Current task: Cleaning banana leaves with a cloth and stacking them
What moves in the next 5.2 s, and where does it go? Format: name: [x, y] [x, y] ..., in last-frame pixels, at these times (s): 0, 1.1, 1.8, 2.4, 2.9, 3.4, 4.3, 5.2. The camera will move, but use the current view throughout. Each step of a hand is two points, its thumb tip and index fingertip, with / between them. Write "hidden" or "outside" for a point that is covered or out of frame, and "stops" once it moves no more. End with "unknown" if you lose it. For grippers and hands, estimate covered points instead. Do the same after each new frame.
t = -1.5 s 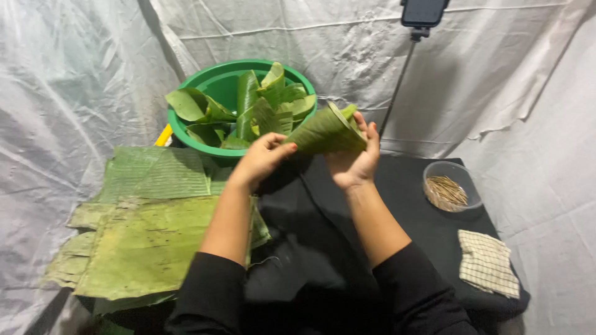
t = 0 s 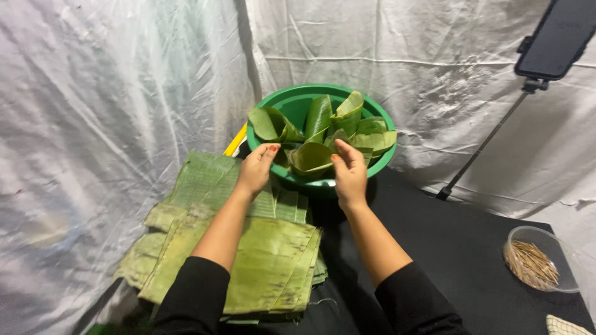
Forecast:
short banana leaf sheet: [250, 263] [231, 276] [226, 265] [237, 269] [297, 273] [427, 302] [457, 318] [444, 314]
white checkered cloth: [566, 327] [566, 327] [566, 327] [566, 327] [566, 327] [566, 327] [566, 327] outside
left hand: [276, 147]/[280, 147] [178, 267]/[164, 261] [174, 247]/[160, 242] [172, 260]/[173, 258] [225, 253]/[223, 249] [334, 274]/[332, 263] [386, 283]/[394, 263] [378, 274]/[377, 263]
right hand: [332, 158]/[338, 140] [296, 264]/[298, 243] [285, 244]/[290, 221] [288, 256]/[296, 212] [337, 259]/[355, 221] [451, 302]/[478, 267] [488, 333]/[496, 312] outside

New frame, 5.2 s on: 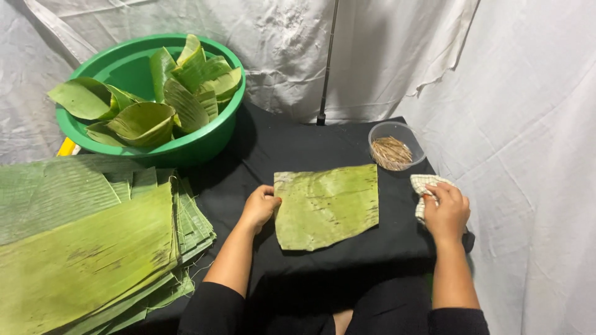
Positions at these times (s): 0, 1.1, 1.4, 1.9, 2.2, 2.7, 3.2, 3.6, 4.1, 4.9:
white checkered cloth: [431, 195] [331, 187] [317, 186] [352, 170] [318, 182] [333, 185] [367, 205] [337, 201] [364, 187] [327, 217]
right hand: [425, 197]/[426, 190] [335, 194]/[325, 179] [306, 195]/[304, 177] [352, 176]/[346, 161] [312, 189]/[304, 175] [330, 191]/[325, 179] [359, 211]/[357, 196] [331, 207]/[330, 193] [352, 192]/[350, 181] [374, 205]/[374, 198]

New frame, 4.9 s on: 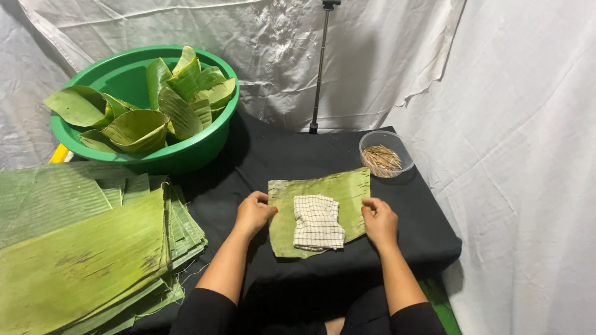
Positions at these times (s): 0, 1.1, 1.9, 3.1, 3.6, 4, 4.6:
white checkered cloth: [318, 222] [331, 204] [325, 187] [307, 215] [329, 216] [294, 231] [333, 205]
left hand: [276, 213]/[271, 201] [342, 210]/[343, 192] [344, 196]/[323, 179] [324, 229]/[304, 206] [339, 225]/[325, 206] [306, 246]/[292, 224] [348, 220]/[338, 199]

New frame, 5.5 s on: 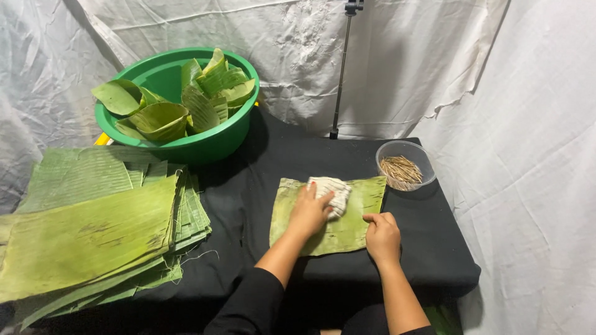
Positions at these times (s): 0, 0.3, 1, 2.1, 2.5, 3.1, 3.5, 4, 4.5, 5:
white checkered cloth: [329, 195] [286, 184] [224, 190] [221, 199] [221, 199] [221, 199] [221, 199] [221, 199] [221, 188] [224, 187]
left hand: [332, 209]/[334, 194] [286, 194]/[288, 185] [256, 204]/[251, 192] [271, 240]/[275, 236] [270, 227]/[276, 223] [285, 175]/[285, 173] [279, 178]/[280, 179] [286, 187]/[282, 169] [234, 207]/[229, 193] [224, 196]/[225, 189]
right hand: [375, 224]/[364, 219] [375, 224]/[364, 219] [371, 224]/[368, 218] [371, 242]/[367, 235] [386, 241]/[383, 238] [377, 194]/[377, 191] [376, 219]/[379, 197] [385, 223]/[369, 214] [381, 222]/[370, 214] [372, 223]/[369, 213]

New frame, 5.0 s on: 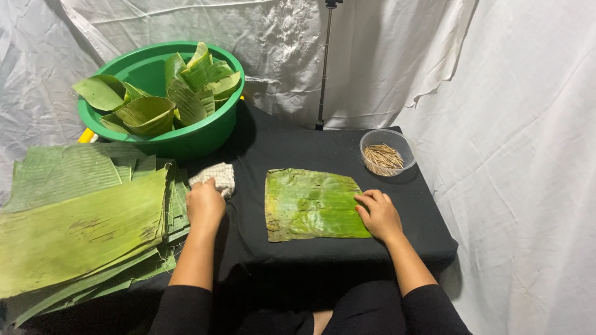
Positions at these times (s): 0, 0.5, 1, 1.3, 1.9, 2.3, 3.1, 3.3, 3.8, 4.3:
white checkered cloth: [213, 181] [320, 206] [302, 211] [263, 216] [316, 205] [262, 195] [285, 185] [268, 180] [313, 208] [269, 204]
left hand: [213, 191]/[214, 184] [317, 221]/[318, 206] [335, 224]/[333, 209] [291, 222]/[291, 214] [343, 217]/[335, 201] [276, 202]/[276, 194] [313, 190]/[307, 177] [283, 184]/[284, 176] [338, 220]/[328, 202] [283, 205]/[284, 196]

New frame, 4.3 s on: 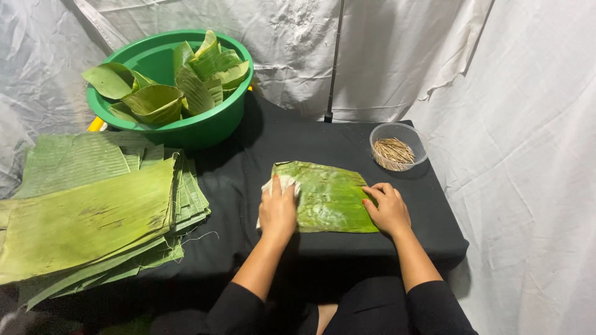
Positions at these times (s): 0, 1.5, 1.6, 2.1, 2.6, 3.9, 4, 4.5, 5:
white checkered cloth: [278, 195] [319, 210] [320, 206] [375, 207] [307, 200] [355, 177] [329, 189] [368, 208] [312, 217]
left hand: [292, 197]/[293, 188] [287, 219]/[281, 192] [286, 219]/[279, 192] [283, 219]/[278, 192] stops
right hand: [365, 202]/[364, 191] [325, 197]/[329, 186] [291, 211]/[300, 196] [366, 211]/[359, 200] [290, 203]/[288, 187] [341, 173]/[340, 162] [311, 186]/[307, 175] [354, 208]/[351, 194] [294, 221]/[288, 205]

